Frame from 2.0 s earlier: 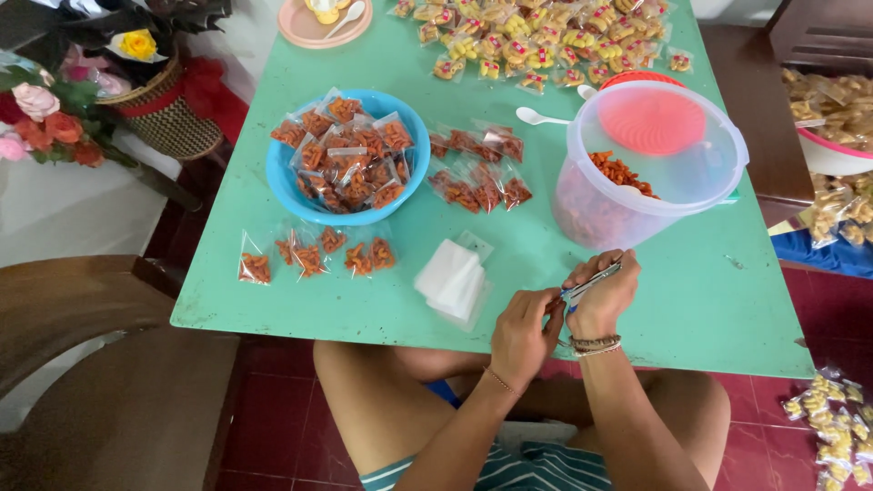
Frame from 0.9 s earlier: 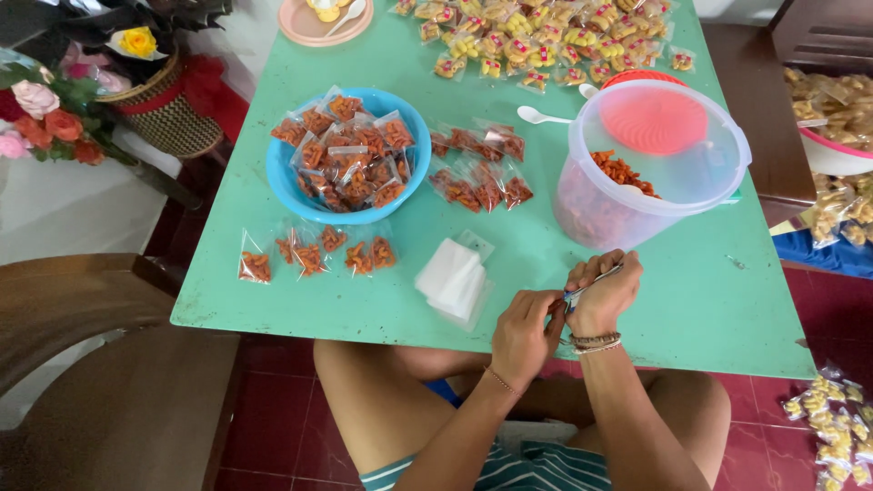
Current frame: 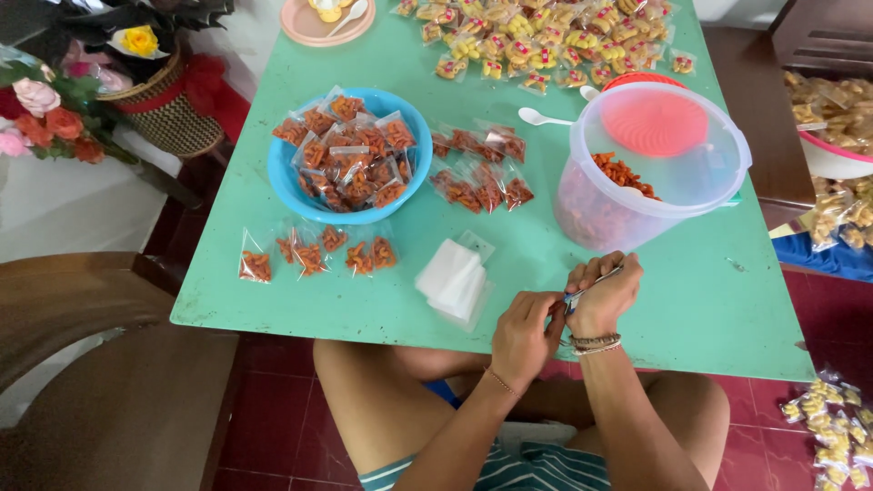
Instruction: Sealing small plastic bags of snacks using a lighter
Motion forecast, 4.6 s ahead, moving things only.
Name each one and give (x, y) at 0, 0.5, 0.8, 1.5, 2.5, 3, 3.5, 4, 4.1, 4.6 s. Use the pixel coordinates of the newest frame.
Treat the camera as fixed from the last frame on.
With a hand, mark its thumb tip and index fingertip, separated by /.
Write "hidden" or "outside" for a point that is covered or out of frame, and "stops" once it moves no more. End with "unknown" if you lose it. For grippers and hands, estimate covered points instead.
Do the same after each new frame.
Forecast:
small metal stapler: (593, 284) (593, 283) (593, 283) (592, 282) (586, 288) (579, 290) (602, 287) (612, 286) (613, 286) (609, 300)
small clear bag of orange snacks: (561, 307) (561, 306) (560, 306) (561, 305) (565, 299) (561, 300) (565, 303) (559, 312) (558, 315) (543, 303)
left hand: (559, 303)/(560, 298) (559, 305)/(561, 298) (560, 305)/(561, 298) (560, 304)/(561, 297) (561, 306)/(563, 294) (560, 308)/(560, 292) (564, 308)/(565, 296) (564, 321)/(563, 307) (563, 322)/(563, 308) (559, 308)/(551, 291)
right hand: (632, 253)/(607, 276) (632, 254)/(607, 277) (631, 252)/(607, 276) (629, 250)/(605, 274) (619, 259)/(612, 274) (616, 251)/(611, 280) (621, 256)/(606, 285) (616, 257)/(597, 285) (616, 256)/(596, 285) (650, 263)/(632, 293)

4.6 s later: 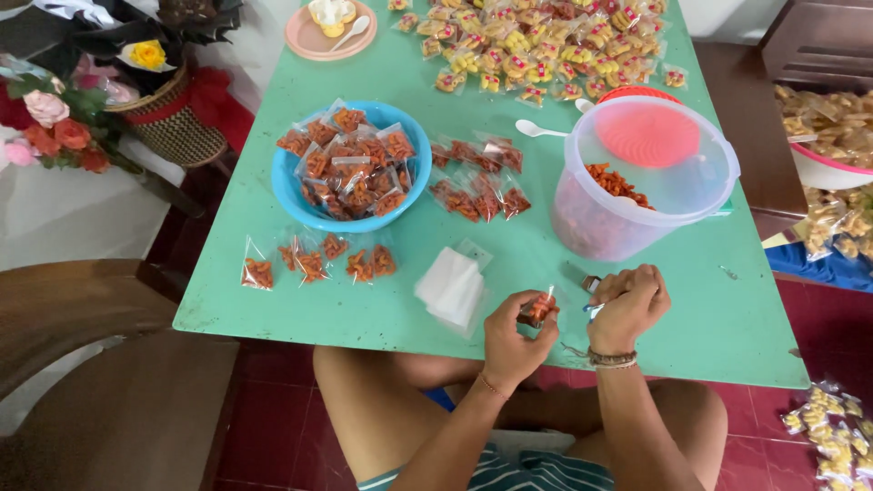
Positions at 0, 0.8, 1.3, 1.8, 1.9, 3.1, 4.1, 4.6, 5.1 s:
small metal stapler: (603, 306) (592, 308) (595, 308) (594, 308) (592, 308) (589, 310) (571, 302) (580, 299) (577, 306)
small clear bag of orange snacks: (539, 308) (551, 324) (469, 288) (344, 153) (352, 151) hidden hidden hidden hidden
small clear bag of orange snacks: (359, 266) (359, 266) (359, 266) (359, 266) (359, 266) (352, 268) (535, 294) (542, 296) (536, 303)
left hand: (554, 313)/(546, 297) (556, 324)/(552, 321) (455, 285)/(468, 279) (356, 153)/(360, 144) (358, 149)/(359, 137) (363, 258)/(358, 259) (540, 292)/(523, 275) (537, 294)/(535, 277) (526, 298)/(525, 290)
right hand: (643, 270)/(625, 299) (607, 279)/(593, 306) (607, 281)/(591, 301) (603, 284)/(588, 296) (601, 286)/(588, 297) (592, 282)/(585, 301) (542, 297)/(537, 287) (554, 287)/(554, 295) (547, 297)/(547, 290)

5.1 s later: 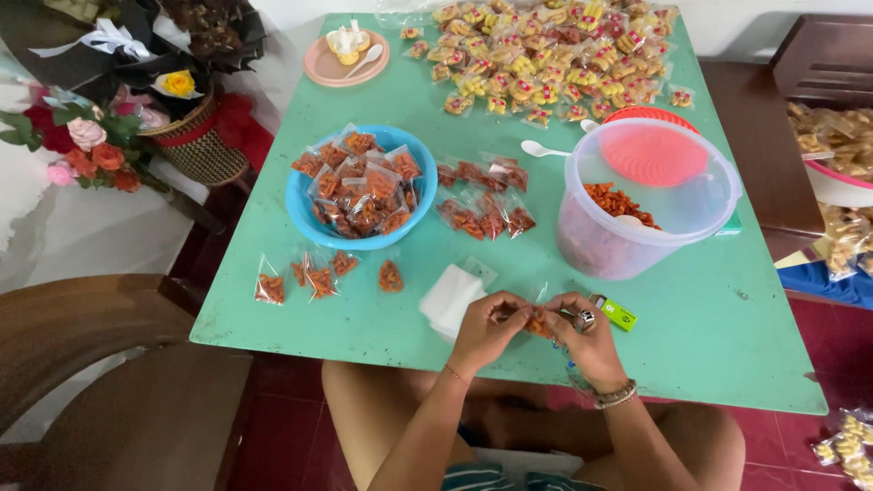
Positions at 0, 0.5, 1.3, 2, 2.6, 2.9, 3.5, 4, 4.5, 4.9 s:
right hand: (549, 314)/(549, 306) (551, 313)/(548, 313) (553, 313)/(547, 316) (556, 310)/(567, 310) (555, 315)/(557, 311) (555, 317)/(554, 310) (555, 313)/(557, 304) (561, 315)/(559, 307) stops

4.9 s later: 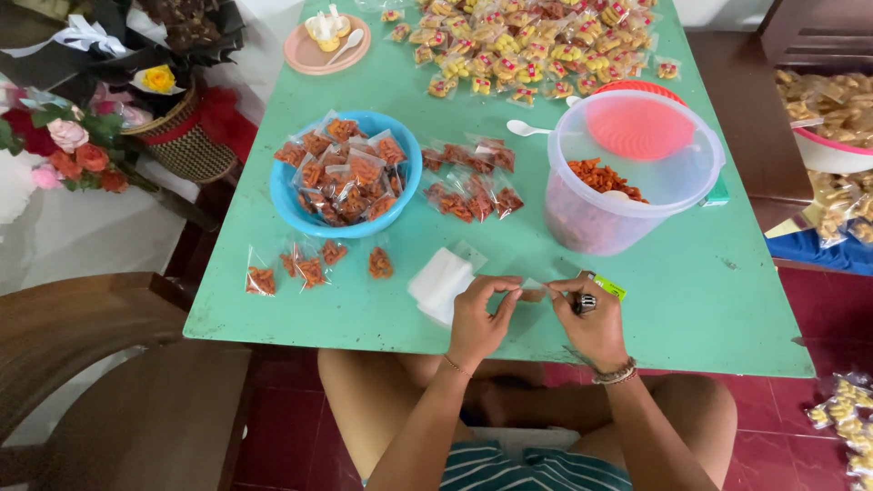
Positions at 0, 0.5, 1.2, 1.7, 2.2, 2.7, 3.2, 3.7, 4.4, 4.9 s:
small clear bag of orange snacks: (532, 292) (530, 296) (529, 298) (534, 302) (528, 302) (531, 302) (532, 300) (531, 294) (533, 303) (534, 311)

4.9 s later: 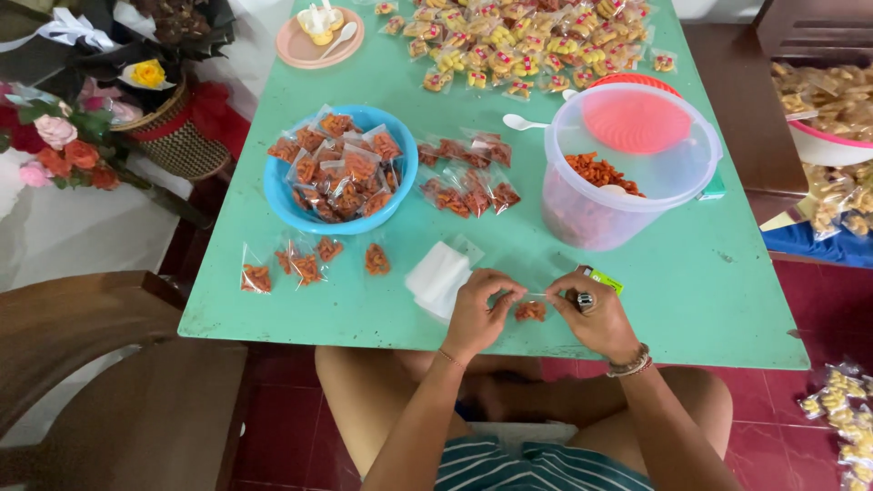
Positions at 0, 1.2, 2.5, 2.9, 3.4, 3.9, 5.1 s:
small metal stapler: (582, 300) (588, 301) (578, 318) (590, 305) (586, 303) (584, 304) (577, 304)
small clear bag of orange snacks: (531, 308) (535, 304) (534, 289) (533, 304) (533, 308) (539, 308) (531, 308)

